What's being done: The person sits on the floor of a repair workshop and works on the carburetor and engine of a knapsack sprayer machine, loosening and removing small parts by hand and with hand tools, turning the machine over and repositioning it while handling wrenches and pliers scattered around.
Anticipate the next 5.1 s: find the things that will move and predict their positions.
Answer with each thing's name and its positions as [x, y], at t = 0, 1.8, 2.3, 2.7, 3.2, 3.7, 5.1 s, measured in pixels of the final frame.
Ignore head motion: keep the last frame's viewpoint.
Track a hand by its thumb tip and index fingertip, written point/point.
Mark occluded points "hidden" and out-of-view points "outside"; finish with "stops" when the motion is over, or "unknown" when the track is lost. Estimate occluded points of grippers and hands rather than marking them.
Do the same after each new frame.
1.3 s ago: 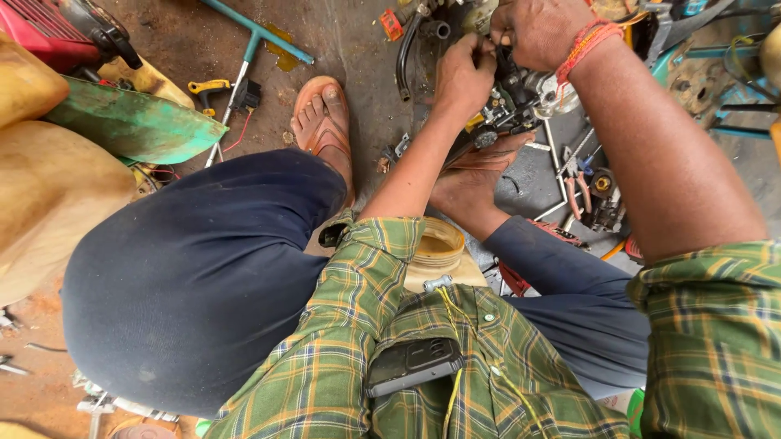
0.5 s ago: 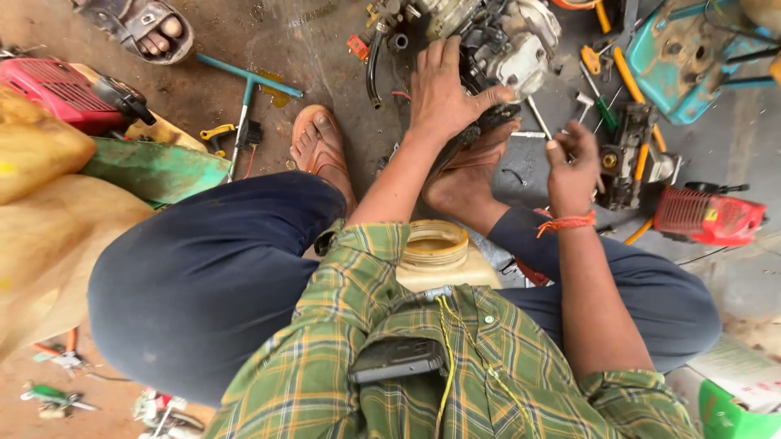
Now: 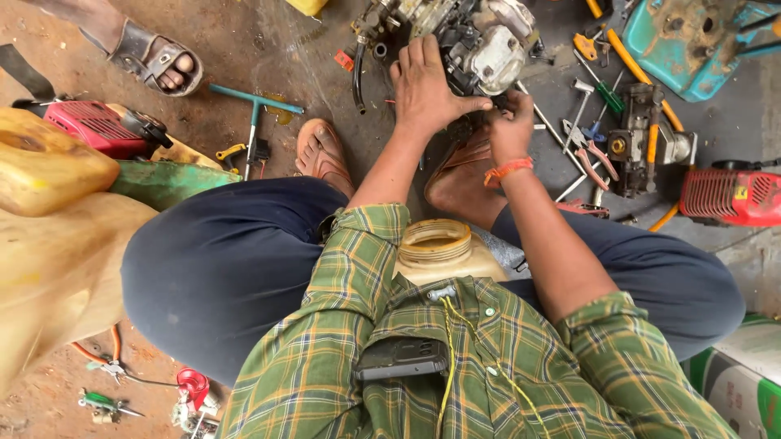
small sprayer engine with carburetor: [473, 44] hidden [456, 84] stops
right hand: [486, 104]/[503, 89] [491, 177]/[500, 147] [484, 193]/[509, 176] [467, 200]/[496, 161] [436, 201]/[442, 172] [441, 208]/[440, 181] [453, 209]/[450, 192]

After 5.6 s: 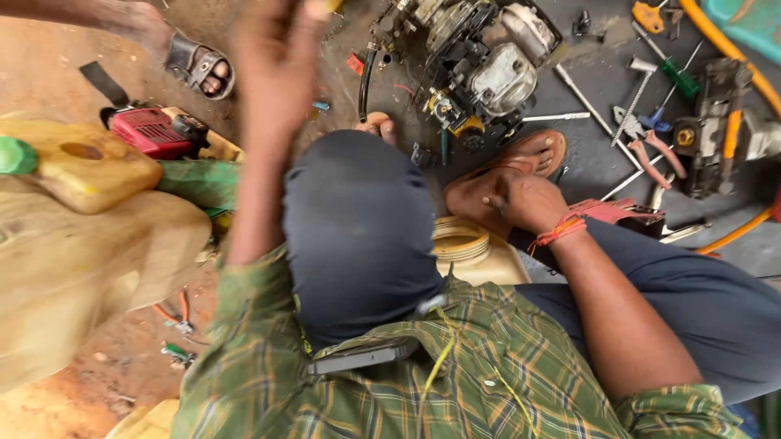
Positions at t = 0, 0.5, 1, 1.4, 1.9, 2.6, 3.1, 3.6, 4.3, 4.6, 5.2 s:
left hand: [320, 4]/outside [479, 151]/[462, 124] [472, 128]/[453, 91] [470, 125]/[453, 92] [470, 122]/[450, 97] [468, 120]/[455, 96] [463, 127]/[451, 95] [456, 126]/[447, 97] stops
right hand: [488, 200]/[510, 192] [484, 196]/[492, 174] [485, 190]/[494, 167] [482, 191]/[490, 167] stops

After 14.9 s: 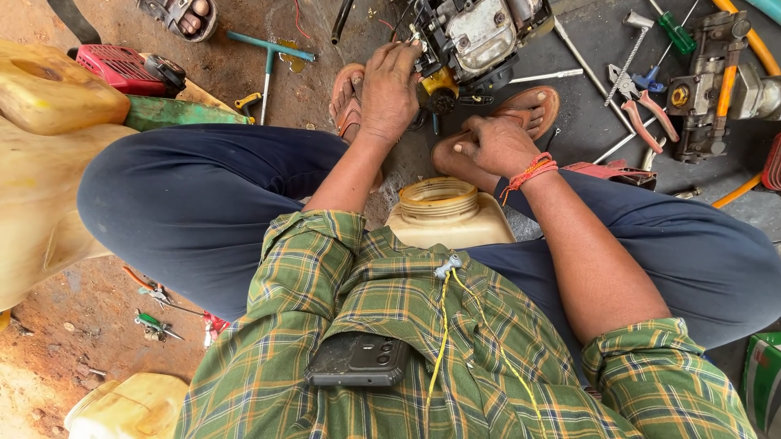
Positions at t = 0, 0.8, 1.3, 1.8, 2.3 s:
left hand: [416, 74]/[417, 43] [419, 53]/[402, 29] [416, 46]/[401, 29] [413, 50]/[396, 24] [413, 64]/[397, 32]
right hand: [459, 148]/[468, 127] [458, 150]/[467, 131] [459, 153]/[468, 135] [479, 97]/[464, 104] [505, 84]/[479, 86]

